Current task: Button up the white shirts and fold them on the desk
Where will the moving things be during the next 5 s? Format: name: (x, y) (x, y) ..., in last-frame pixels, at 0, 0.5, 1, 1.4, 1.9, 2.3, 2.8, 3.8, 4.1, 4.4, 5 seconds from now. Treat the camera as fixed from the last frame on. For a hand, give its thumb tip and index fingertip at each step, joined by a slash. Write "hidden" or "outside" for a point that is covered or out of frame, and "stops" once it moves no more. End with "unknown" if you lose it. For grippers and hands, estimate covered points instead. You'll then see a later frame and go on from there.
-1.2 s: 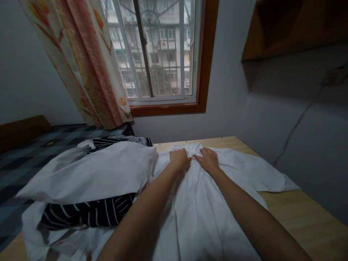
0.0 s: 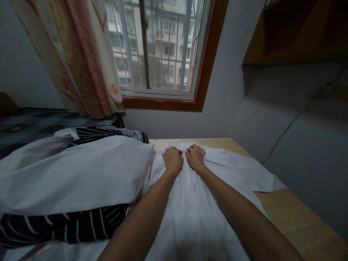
white short-sleeved button-up shirt: (190, 199) (194, 198) (195, 198) (194, 198) (195, 199) (195, 198) (194, 198) (194, 197) (194, 197) (197, 199) (202, 214)
left hand: (181, 153)/(182, 154) (186, 151)/(185, 153) (186, 151)/(185, 153) (187, 151)/(186, 153) (187, 151)/(186, 154) (187, 151)/(187, 153) (185, 151)/(187, 153) (179, 153)/(176, 146) (185, 156)/(174, 146) (185, 155)/(174, 145) (195, 179)/(191, 165)
right hand: (188, 153)/(187, 153) (189, 151)/(190, 151) (191, 152)/(189, 152) (190, 152)/(188, 152) (191, 151)/(187, 152) (191, 153)/(189, 153) (189, 152)/(189, 153) (200, 151)/(203, 146) (196, 156)/(200, 148) (212, 169)/(213, 159) (232, 208)/(233, 212)

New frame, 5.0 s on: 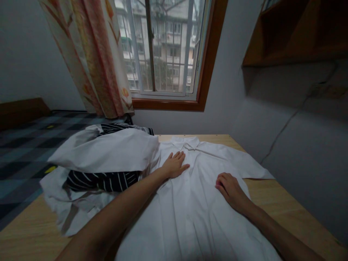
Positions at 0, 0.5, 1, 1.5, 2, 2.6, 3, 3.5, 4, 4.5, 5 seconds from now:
left hand: (190, 164)/(188, 155) (189, 168)/(186, 156) (190, 170)/(185, 156) (185, 166)/(185, 158) (189, 166)/(188, 157) (186, 159)/(185, 159) stops
right hand: (217, 185)/(218, 188) (215, 193)/(217, 197) (236, 206)/(235, 207) (191, 163)/(191, 160) (191, 164)/(193, 164) (189, 161)/(190, 159) (192, 153)/(192, 156) stops

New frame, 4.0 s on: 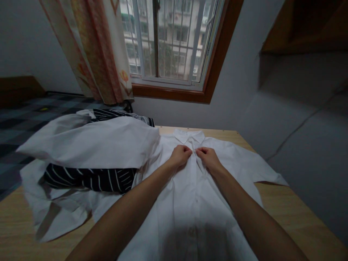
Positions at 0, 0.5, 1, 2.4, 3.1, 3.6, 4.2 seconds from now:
left hand: (191, 153)/(191, 156) (191, 154)/(190, 158) (191, 154)/(191, 157) (188, 153)/(188, 155) (188, 148)/(188, 150) (190, 169)/(189, 159) (188, 184)/(185, 160)
right hand: (195, 151)/(194, 154) (195, 150)/(195, 153) (195, 151)/(194, 152) (199, 154)/(201, 152) (216, 239)/(216, 248) (233, 205)/(225, 190) (226, 169)/(226, 159)

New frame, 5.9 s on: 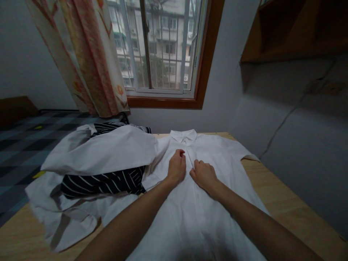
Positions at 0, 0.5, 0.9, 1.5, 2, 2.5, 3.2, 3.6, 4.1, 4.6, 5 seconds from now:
left hand: (183, 157)/(185, 154) (195, 171)/(194, 170) (192, 169)/(192, 171) (192, 168)/(192, 171) (191, 168)/(192, 171) (192, 168)/(192, 171) (193, 166)/(193, 170) (193, 167)/(193, 169) (192, 165)/(194, 169) (192, 165)/(192, 167) (189, 166)/(189, 157)
right hand: (193, 169)/(195, 167) (199, 169)/(201, 170) (197, 169)/(198, 168) (197, 170)/(196, 169) (195, 169)/(196, 167) (194, 171)/(196, 168) (195, 171)/(196, 168) (195, 170)/(197, 166) (197, 167)/(196, 169) (195, 166)/(196, 168) (199, 164)/(202, 154)

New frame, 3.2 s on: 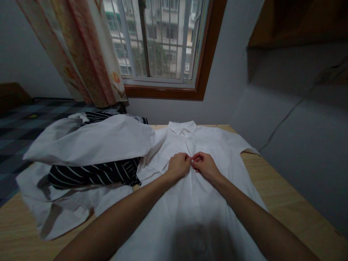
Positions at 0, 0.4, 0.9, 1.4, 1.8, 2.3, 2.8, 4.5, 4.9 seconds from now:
white short-sleeved button-up shirt: (192, 179) (193, 179) (192, 178) (193, 178) (192, 176) (193, 177) (202, 181) stops
left hand: (190, 158)/(190, 162) (190, 159)/(190, 161) (189, 157)/(191, 161) (189, 158)/(189, 159) (186, 158)/(186, 149) (186, 153)/(185, 145) (195, 200)/(190, 190) outside outside
right hand: (191, 163)/(192, 160) (192, 162)/(194, 159) (194, 159)/(193, 161) (192, 159)/(193, 161) (196, 156)/(200, 147) (196, 162)/(196, 153) (226, 256)/(212, 230) outside outside

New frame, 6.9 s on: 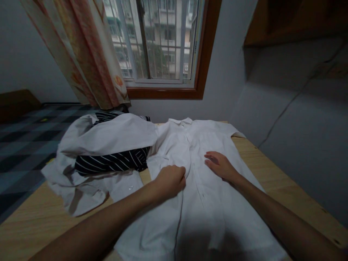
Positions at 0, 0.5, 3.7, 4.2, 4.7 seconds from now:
white short-sleeved button-up shirt: (196, 173) (193, 163) (195, 174) (196, 170) (195, 171)
left hand: (185, 180)/(183, 183) (171, 157)/(178, 166) (185, 209)/(183, 199) (188, 168)/(192, 165) (191, 171)/(191, 170)
right hand: (206, 161)/(204, 157) (176, 166)/(174, 168) (208, 201)/(205, 201) (200, 172)/(200, 168) (202, 169)/(198, 168)

